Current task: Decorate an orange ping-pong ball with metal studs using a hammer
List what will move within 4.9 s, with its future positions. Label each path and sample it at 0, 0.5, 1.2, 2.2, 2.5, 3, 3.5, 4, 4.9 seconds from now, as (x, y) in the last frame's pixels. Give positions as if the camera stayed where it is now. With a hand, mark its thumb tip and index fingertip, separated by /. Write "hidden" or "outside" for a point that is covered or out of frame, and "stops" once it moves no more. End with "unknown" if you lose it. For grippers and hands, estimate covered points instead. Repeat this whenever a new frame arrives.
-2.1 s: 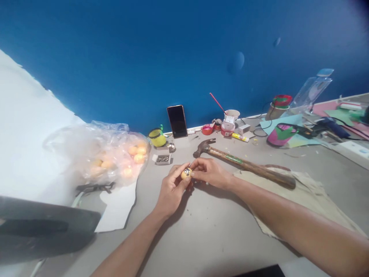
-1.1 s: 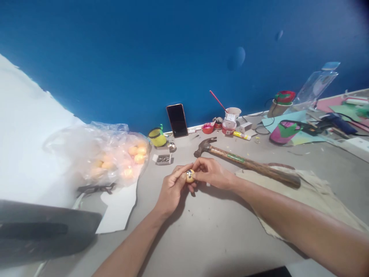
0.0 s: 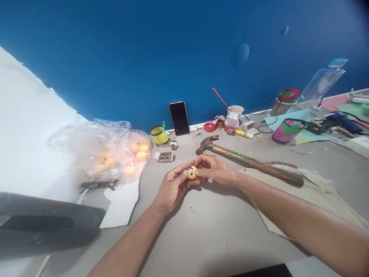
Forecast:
left hand: (193, 171)/(195, 163) (192, 172)/(189, 167) (197, 171)/(193, 165) (183, 163)/(191, 160) (192, 169)/(193, 164) (191, 169)/(195, 163) (190, 168)/(195, 173) (189, 166)/(197, 172) (193, 170)/(198, 175)
right hand: (192, 174)/(195, 171) (192, 178)/(189, 170) (191, 174)/(191, 169) (192, 174)/(188, 166) (191, 176)/(188, 169) (192, 174)/(188, 166) (190, 176)/(188, 173) (191, 181)/(189, 175) (191, 181)/(189, 172)

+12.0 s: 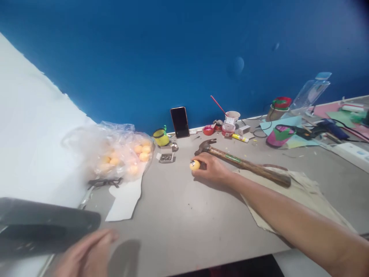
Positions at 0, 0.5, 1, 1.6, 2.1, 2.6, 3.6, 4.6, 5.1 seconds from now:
orange ping-pong ball with studs: (195, 165) (192, 169) (183, 168) (182, 169) (183, 169) (182, 168) (181, 168) (189, 175) (195, 169)
claw hammer with wooden handle: (242, 163) (242, 163) (242, 162) (225, 158) (224, 160) (225, 158) (234, 159) (241, 164) (241, 164)
right hand: (195, 172)/(192, 164) (192, 175)/(190, 165) (214, 155)/(217, 154) (203, 158)/(205, 156) (200, 162)/(201, 160) (202, 158)/(204, 156) (208, 157)/(206, 151) (194, 180)/(185, 173) (197, 174)/(194, 168)

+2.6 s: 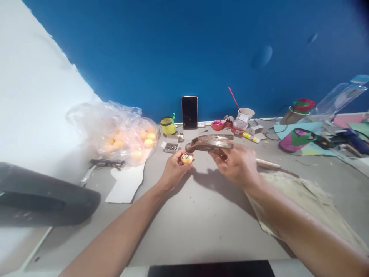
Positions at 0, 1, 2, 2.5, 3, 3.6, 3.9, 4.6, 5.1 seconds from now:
orange ping-pong ball with studs: (187, 158) (186, 159) (194, 167) (200, 162) stops
claw hammer with wooden handle: (236, 154) (244, 157) (250, 163) stops
left hand: (195, 166)/(192, 155) (193, 163)/(191, 153) (201, 170)/(191, 150) (171, 148)/(176, 148) (171, 151)/(174, 154) stops
right hand: (211, 151)/(213, 150) (216, 151)/(214, 145) (198, 173)/(189, 165) (201, 167)/(198, 160) stops

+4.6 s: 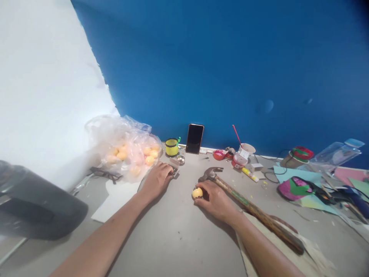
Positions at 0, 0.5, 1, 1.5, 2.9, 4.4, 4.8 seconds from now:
orange ping-pong ball with studs: (197, 193) (197, 193) (195, 196) (199, 200) (197, 198) (195, 191) (192, 190)
small metal stud: hidden hidden (191, 185) (194, 194) (199, 189) (205, 184) (203, 187)
left hand: (174, 173)/(171, 177) (172, 171)/(173, 176) (190, 186)/(190, 187) (192, 194)/(192, 197) (197, 200)/(196, 198) (200, 200)/(200, 185) (200, 197)/(198, 184)
right hand: (198, 201)/(195, 191) (198, 201)/(195, 191) (194, 204)/(195, 196) (197, 192)/(196, 197) (202, 188)/(199, 190) (205, 183)/(207, 182) (205, 188)/(207, 186)

